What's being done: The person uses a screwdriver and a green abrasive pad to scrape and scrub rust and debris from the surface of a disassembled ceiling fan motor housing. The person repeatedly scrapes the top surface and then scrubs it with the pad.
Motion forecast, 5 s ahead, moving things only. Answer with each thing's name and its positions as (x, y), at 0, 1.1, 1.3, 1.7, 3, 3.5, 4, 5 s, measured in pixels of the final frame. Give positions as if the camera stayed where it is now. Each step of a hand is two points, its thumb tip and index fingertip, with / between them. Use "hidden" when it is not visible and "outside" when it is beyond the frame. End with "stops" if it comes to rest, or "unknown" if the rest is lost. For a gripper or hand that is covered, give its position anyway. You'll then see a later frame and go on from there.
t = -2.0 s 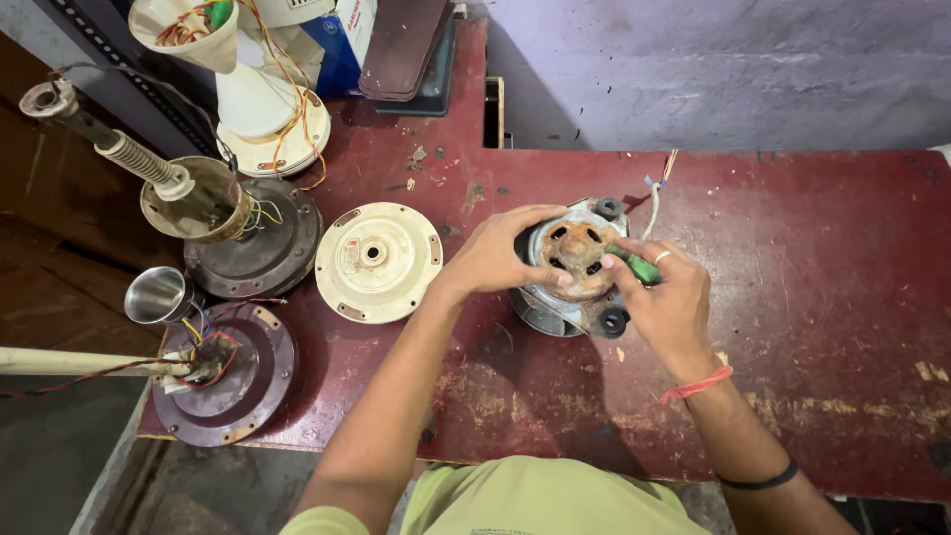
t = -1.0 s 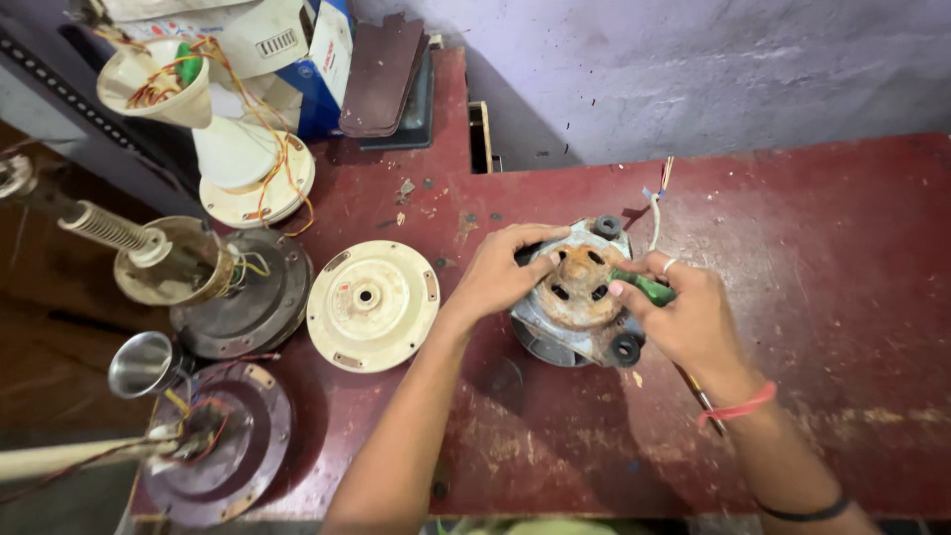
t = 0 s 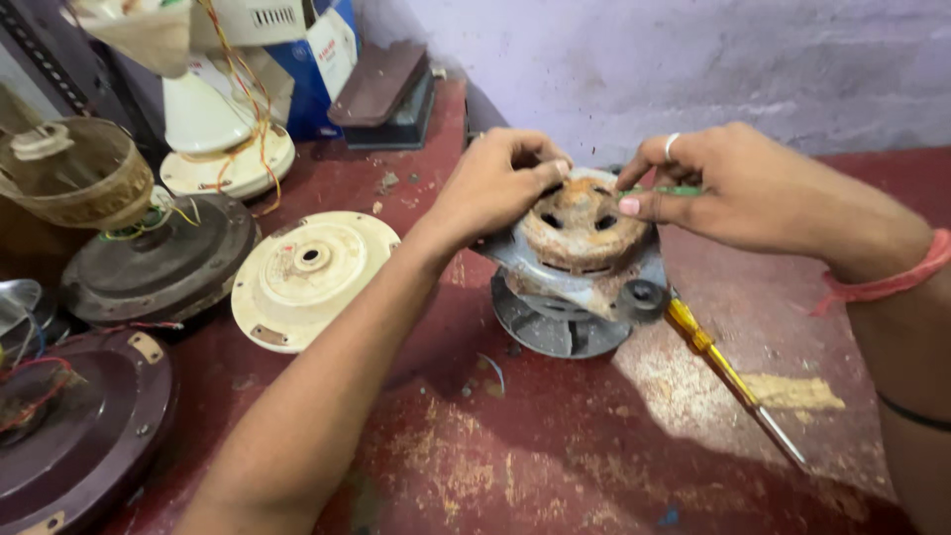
green abrasive strip: (676, 190) (699, 197) (704, 181) (691, 207) hidden hidden hidden hidden
right hand: (615, 208)/(617, 184) (643, 238)/(626, 213) (656, 225)/(645, 203) (642, 238)/(622, 226) (617, 222)/(648, 230) (627, 200)/(661, 217) (624, 198)/(667, 215) (551, 381)/(567, 367)

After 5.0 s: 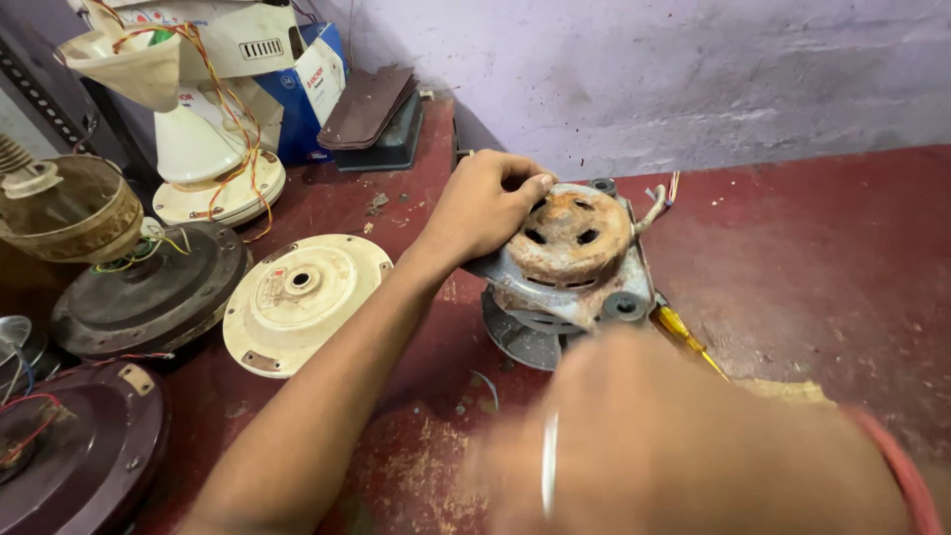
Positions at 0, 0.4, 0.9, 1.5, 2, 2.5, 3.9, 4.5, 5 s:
green abrasive strip: hidden hidden (839, 256) hidden hidden (656, 211) (647, 244) (648, 247) (636, 219)
right hand: (543, 379)/(558, 366) (597, 298)/(617, 289) (646, 242)/(669, 232) (603, 218)/(636, 221) (604, 281)/(624, 261) (607, 243)/(617, 240) (614, 239)/(625, 245) (611, 233)/(624, 236) (613, 210)/(622, 209)

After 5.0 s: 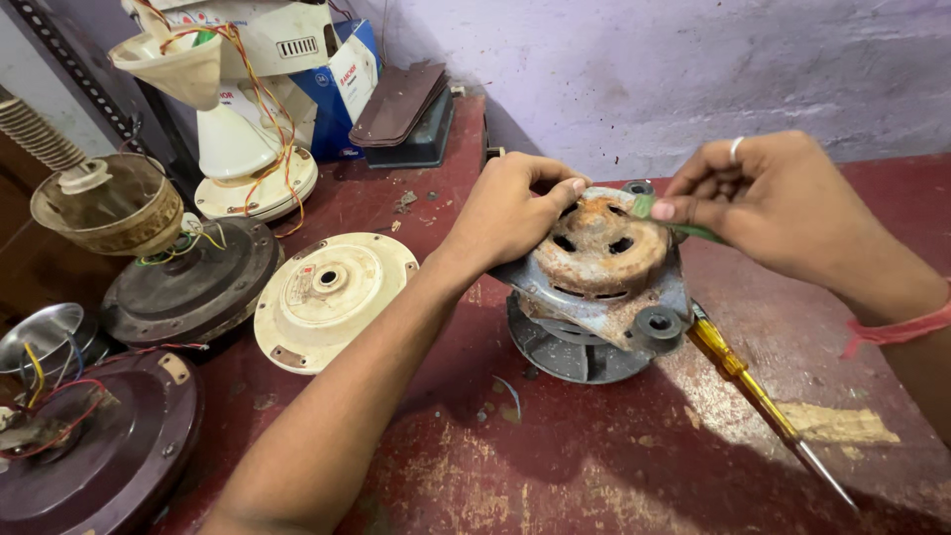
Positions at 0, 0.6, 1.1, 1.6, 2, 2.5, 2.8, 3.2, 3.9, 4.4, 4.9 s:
green abrasive strip: (681, 223) (662, 236) (669, 236) (678, 236) (685, 236) (675, 266) (684, 247) (714, 210) (676, 260) (682, 234) (681, 240)
right hand: (655, 213)/(665, 211) (693, 231)/(642, 221) (684, 235)/(625, 216) (630, 252)/(627, 241) (627, 255)/(630, 258) (623, 265)/(632, 267) (638, 264)/(634, 248) (657, 226)/(664, 236) (628, 248)/(640, 250) (626, 243)/(642, 244) (629, 253)/(637, 254)

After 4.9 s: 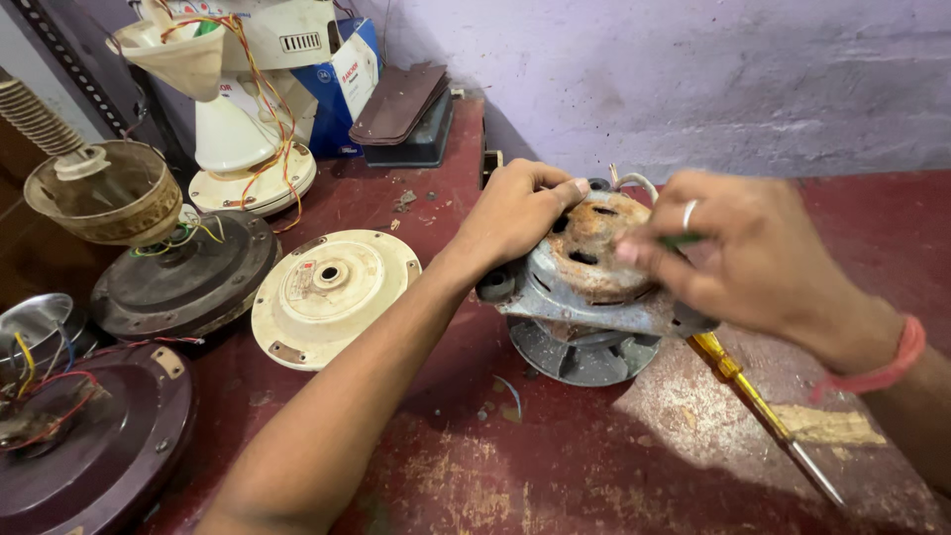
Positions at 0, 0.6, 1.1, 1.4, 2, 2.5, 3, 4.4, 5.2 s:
green abrasive strip: (681, 239) (683, 239) (788, 303) (754, 330) (744, 335) stops
yellow screwdriver: (756, 401) (756, 401) (756, 401) (756, 401) (892, 181) (706, 120) (682, 154) (686, 166) (700, 166)
right hand: (626, 254)/(634, 255) (627, 259)/(634, 255) (726, 296)/(742, 300) (737, 344)/(776, 344) (874, 170)/(864, 185) (680, 132)/(671, 132) (655, 167)/(661, 154) (647, 182)/(670, 157) (660, 189)/(688, 174)

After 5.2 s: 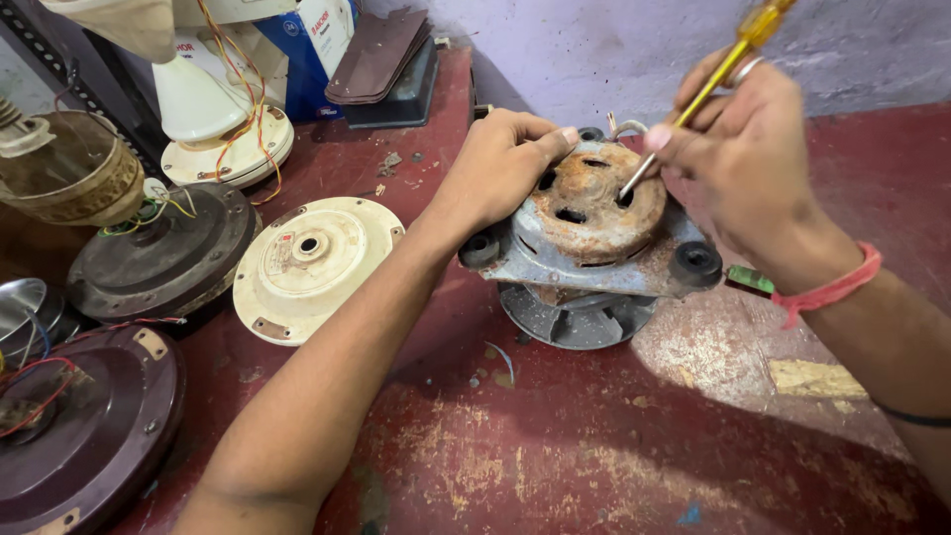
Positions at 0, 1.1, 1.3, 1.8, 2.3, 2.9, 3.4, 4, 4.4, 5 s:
yellow screwdriver: (707, 89) (700, 95) (701, 96) (700, 102) (702, 97) (704, 97) (707, 93) (708, 95) (768, 188) (745, 260)
right hand: (661, 134)/(692, 114) (649, 134)/(677, 103) (646, 122)/(672, 112) (658, 139)/(682, 118) (652, 126)/(676, 116) (657, 135)/(678, 118) (659, 132)/(686, 112) (644, 148)/(662, 121) (661, 207)/(671, 203) (612, 215)/(641, 217)

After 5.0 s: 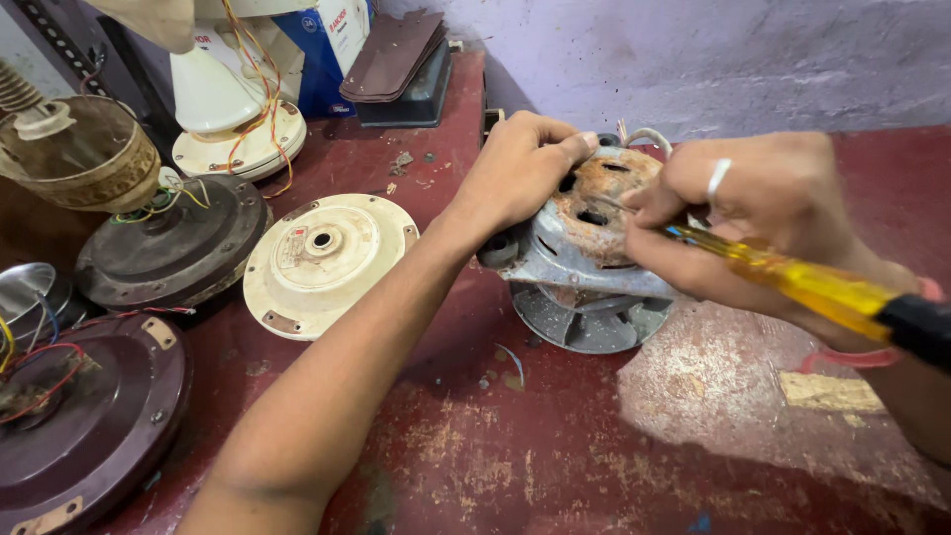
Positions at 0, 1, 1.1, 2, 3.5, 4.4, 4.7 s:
yellow screwdriver: (765, 266) (782, 247) (763, 261) (751, 270) (775, 235) (766, 207) (761, 214)
left hand: (590, 140)/(580, 151) (580, 142)/(589, 123) (583, 149)/(609, 147) (592, 149)/(608, 162) (590, 148)/(608, 163) (600, 157)/(622, 148) (602, 157)/(627, 149)
right hand: (633, 218)/(662, 221) (648, 215)/(668, 212) (627, 208)/(648, 214) (626, 210)/(641, 212) (645, 199)/(663, 212) (633, 226)/(659, 222) (629, 211)/(649, 207)

